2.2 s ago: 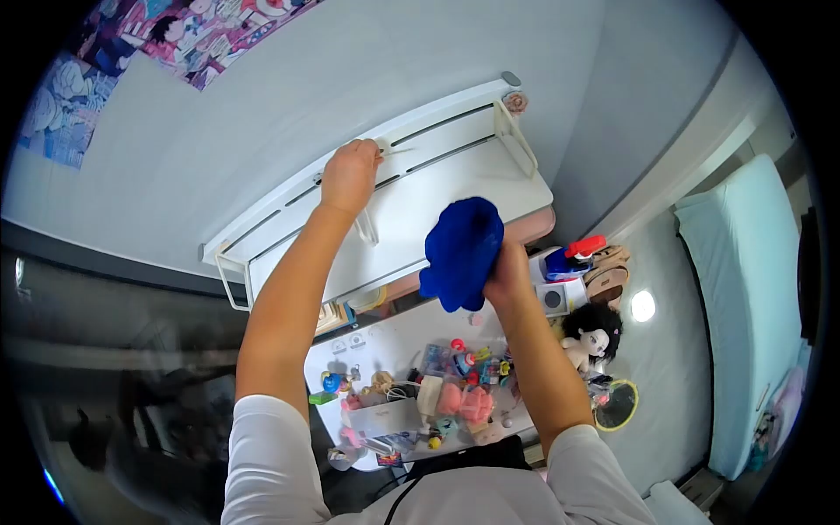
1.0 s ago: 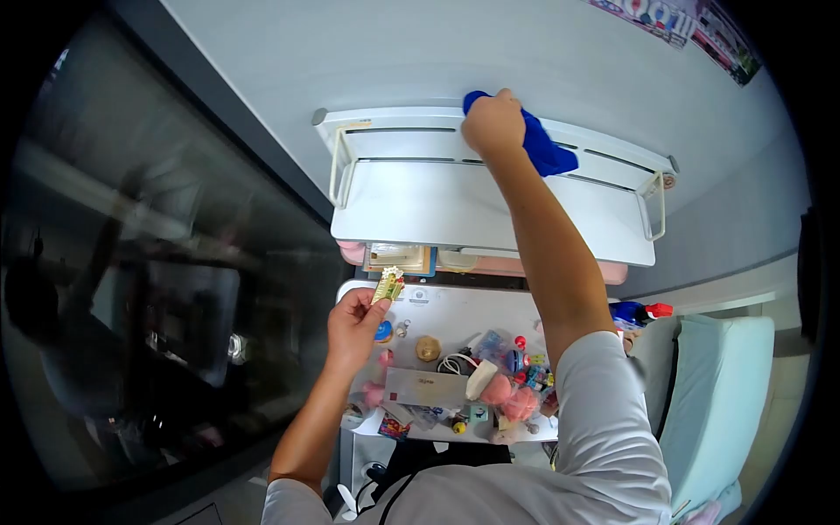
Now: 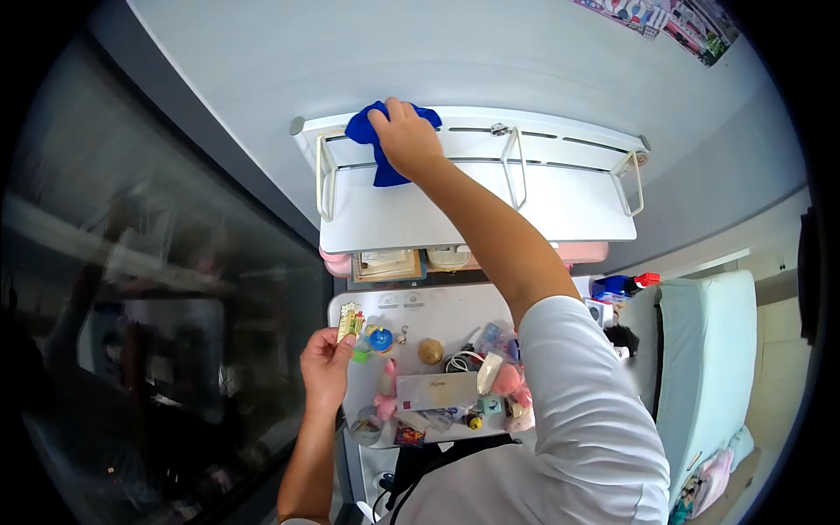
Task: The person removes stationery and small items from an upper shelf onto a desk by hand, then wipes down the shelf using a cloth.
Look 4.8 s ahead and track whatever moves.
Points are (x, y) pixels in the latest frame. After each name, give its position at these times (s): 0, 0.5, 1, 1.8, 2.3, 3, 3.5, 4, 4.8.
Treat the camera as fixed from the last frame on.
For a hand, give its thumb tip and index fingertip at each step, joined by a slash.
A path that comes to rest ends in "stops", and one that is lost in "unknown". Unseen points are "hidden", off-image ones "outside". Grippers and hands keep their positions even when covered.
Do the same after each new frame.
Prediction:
blue cloth: (381, 136) (432, 165) (442, 164) (442, 164) (442, 164) (442, 164) (442, 164) (442, 164) (351, 167)
small yellow decorative card: (349, 322) (374, 330) (407, 319) (408, 303) (537, 297) (509, 309) (525, 305) (484, 345) hidden
small black-and-white charm: (500, 129) (500, 129) (500, 132) (453, 191) (549, 305) (521, 320) (534, 317) hidden hidden
round pink badge: (640, 159) (640, 159) (640, 159) (640, 159) (640, 159) (640, 167) (590, 277) (496, 359) (358, 415)
left hand: (350, 337)/(346, 337) (373, 346)/(368, 344) (405, 335)/(402, 335) (414, 316)/(410, 312) (540, 303)/(536, 305) (514, 317)/(505, 321) (525, 315)/(528, 302) (489, 348)/(491, 340) (351, 409)/(357, 402)
right hand: (386, 130)/(378, 118) (446, 166)/(446, 146) (489, 124)/(504, 142) (448, 199)/(453, 207) (552, 328)/(561, 315) (638, 169)/(645, 169) (596, 280)/(588, 265) (503, 345)/(498, 332) (342, 182)/(366, 152)

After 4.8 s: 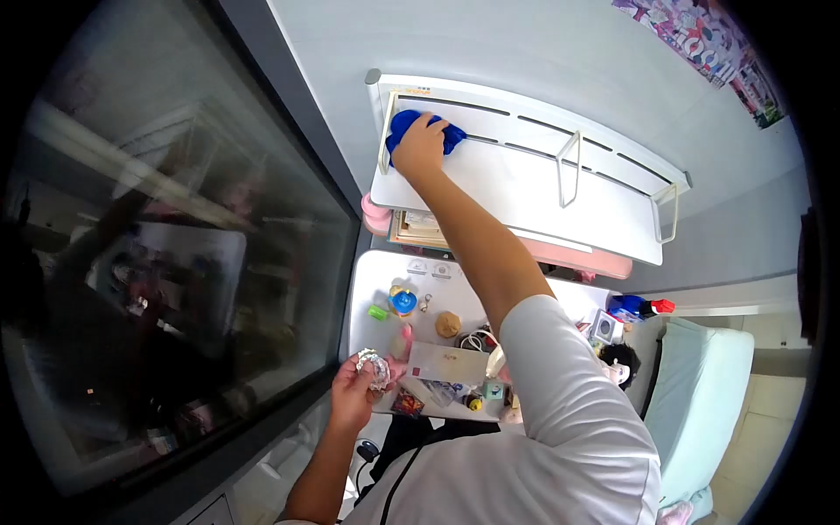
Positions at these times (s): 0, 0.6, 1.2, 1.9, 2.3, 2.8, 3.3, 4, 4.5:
blue cloth: (415, 129) (438, 230) (449, 155) (526, 147) (413, 110) (540, 128) (414, 96) (425, 95) (543, 124)
round pink badge: (374, 370) (384, 368) (372, 379) (364, 378) (338, 377) (356, 370) (344, 380) (349, 376) (357, 384)
left hand: (368, 363)/(375, 357) (381, 360)/(387, 353) (367, 372)/(372, 365) (358, 371)/(363, 363) (329, 369)/(334, 362) (347, 363)/(353, 355) (336, 372)/(340, 363) (340, 369)/(346, 363) (351, 377)/(356, 369)
right hand: (405, 141)/(434, 118) (455, 229)/(428, 217) (438, 164)/(454, 132) (548, 141)/(565, 137) (431, 102)/(428, 105) (576, 108)/(554, 97) (438, 60)/(434, 67) (405, 91)/(400, 76) (543, 117)/(534, 100)

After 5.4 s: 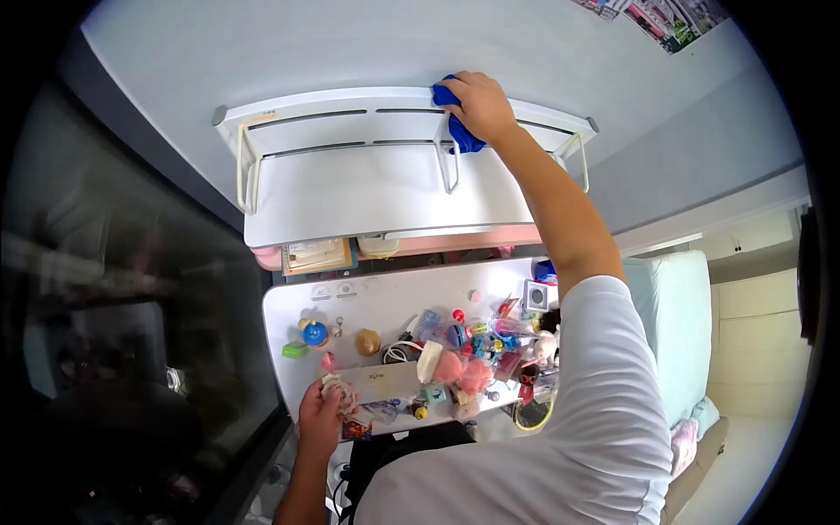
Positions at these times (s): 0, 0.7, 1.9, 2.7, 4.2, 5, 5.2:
blue cloth: (459, 115) (541, 140) (488, 109) (538, 120) (228, 123) (423, 97) (508, 112)
round pink badge: (341, 395) (403, 378) (367, 414) (376, 413) (293, 455) (313, 439) (343, 433)
left hand: (335, 390)/(338, 379) (399, 370)/(401, 360) (364, 411)/(365, 400) (372, 407)/(372, 395) (286, 452)/(288, 441) (306, 435)/(308, 425) (338, 428)/(339, 420)
right hand: (450, 105)/(443, 85) (569, 128)/(556, 123) (516, 113)/(513, 95) (554, 111)/(565, 138) (211, 168)/(210, 160) (438, 114)/(416, 91) (528, 124)/(510, 101)

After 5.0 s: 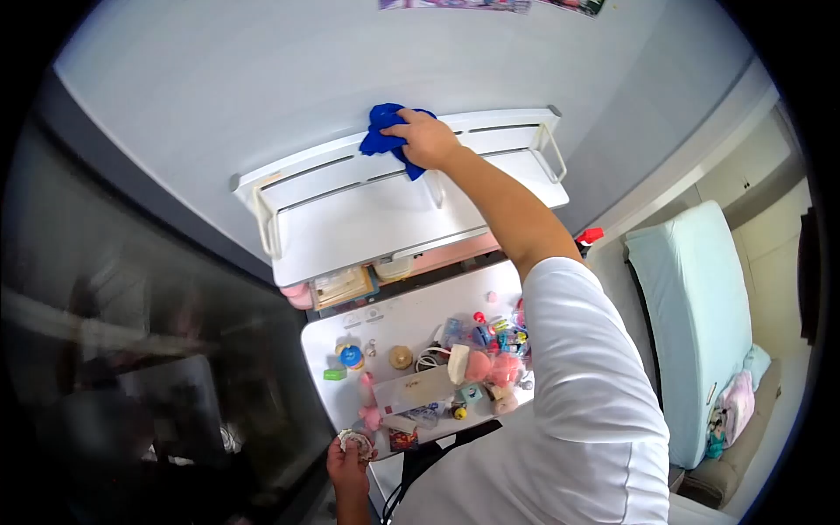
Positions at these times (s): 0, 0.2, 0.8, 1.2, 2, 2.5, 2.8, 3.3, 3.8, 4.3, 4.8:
blue cloth: (391, 134) (468, 124) (526, 157) (472, 203) (476, 157) (495, 193) (527, 184) (457, 196) (424, 239) (329, 209) (297, 250)
round pink badge: (357, 444) (384, 434) (417, 421) (424, 415) (416, 419) (415, 417) (422, 416) (416, 426) (396, 431) (356, 453) (357, 460)
left hand: (350, 440)/(351, 432) (378, 429)/(379, 423) (413, 416)/(413, 409) (421, 410)/(421, 402) (410, 416)/(412, 410) (411, 411)/(410, 403) (418, 409)/(417, 401) (408, 422)/(408, 414) (387, 429)/(390, 421) (346, 450)/(349, 441) (347, 457)/(350, 449)
right hand: (407, 144)/(384, 130) (488, 130)/(467, 115) (506, 170)/(506, 165) (498, 220)/(481, 218) (479, 189)/(466, 176) (515, 197)/(500, 186) (534, 198)/(539, 187) (474, 202)/(461, 188) (450, 227)/(431, 208) (324, 217)/(333, 204) (306, 259)/(295, 253)

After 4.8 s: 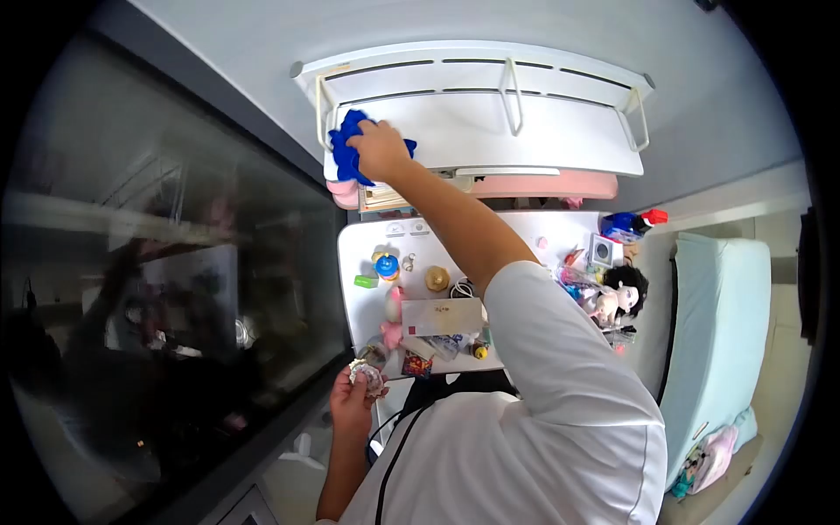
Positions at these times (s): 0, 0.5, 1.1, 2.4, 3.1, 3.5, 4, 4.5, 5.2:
blue cloth: (354, 144) (456, 230) (547, 162) (593, 393) (602, 359) (592, 373) (643, 194) (633, 180) (572, 260)
round pink badge: (369, 378) (402, 375) (424, 379) (517, 283) (473, 341) (449, 359) (447, 358) (489, 335) (485, 281)
left hand: (359, 374)/(364, 364) (394, 370)/(400, 363) (419, 371)/(425, 364) (521, 272)/(520, 265) (473, 332)/(474, 317) (446, 351)/(452, 336) (442, 350)/(446, 334) (485, 321)/(486, 307) (476, 271)/(486, 242)
right hand: (362, 155)/(351, 147) (477, 226)/(449, 204) (558, 172)/(558, 148) (607, 397)/(599, 378) (621, 362)/(608, 338) (615, 382)/(607, 350) (658, 193)/(649, 169) (640, 208)/(645, 155) (630, 253)/(590, 192)

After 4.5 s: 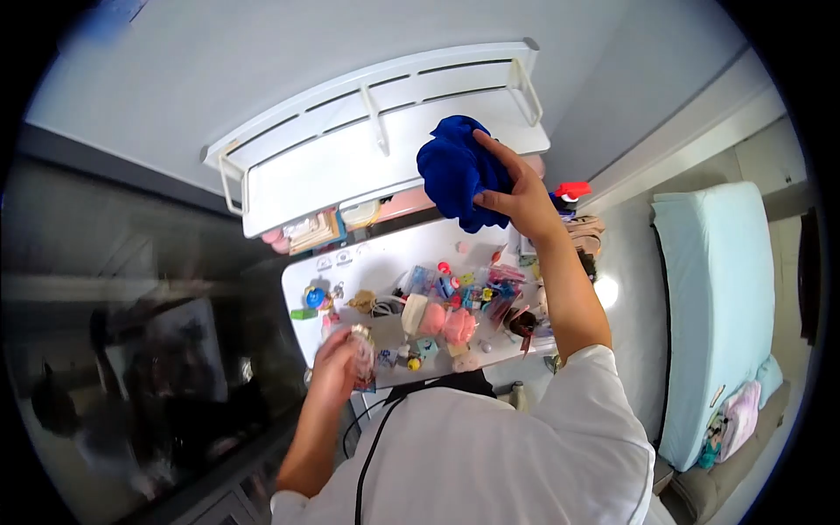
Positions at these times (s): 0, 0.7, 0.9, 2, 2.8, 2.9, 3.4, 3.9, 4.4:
blue cloth: (462, 171) (361, 283) (369, 282) (399, 309) (527, 98) (528, 101) (534, 118) (523, 181) (518, 114)
round pink badge: (362, 352) (308, 311) (302, 311) hidden (355, 312) (359, 310) (364, 311) (361, 322) (357, 332)
left hand: (353, 340)/(359, 328) (294, 305)/(301, 280) (287, 297)/(296, 273) (375, 305)/(385, 273) (350, 302)/(355, 294) (352, 299)/(357, 292) (357, 301)/(361, 290) (355, 312)/(358, 299) (348, 324)/(353, 310)
right hand: (476, 199)/(478, 135) (419, 262)/(364, 215) (432, 258)/(382, 227) (408, 325)/(396, 274) (498, 99)/(502, 80) (499, 104)/(504, 82) (498, 112)/(499, 109) (509, 156)/(510, 154) (506, 122)/(496, 111)

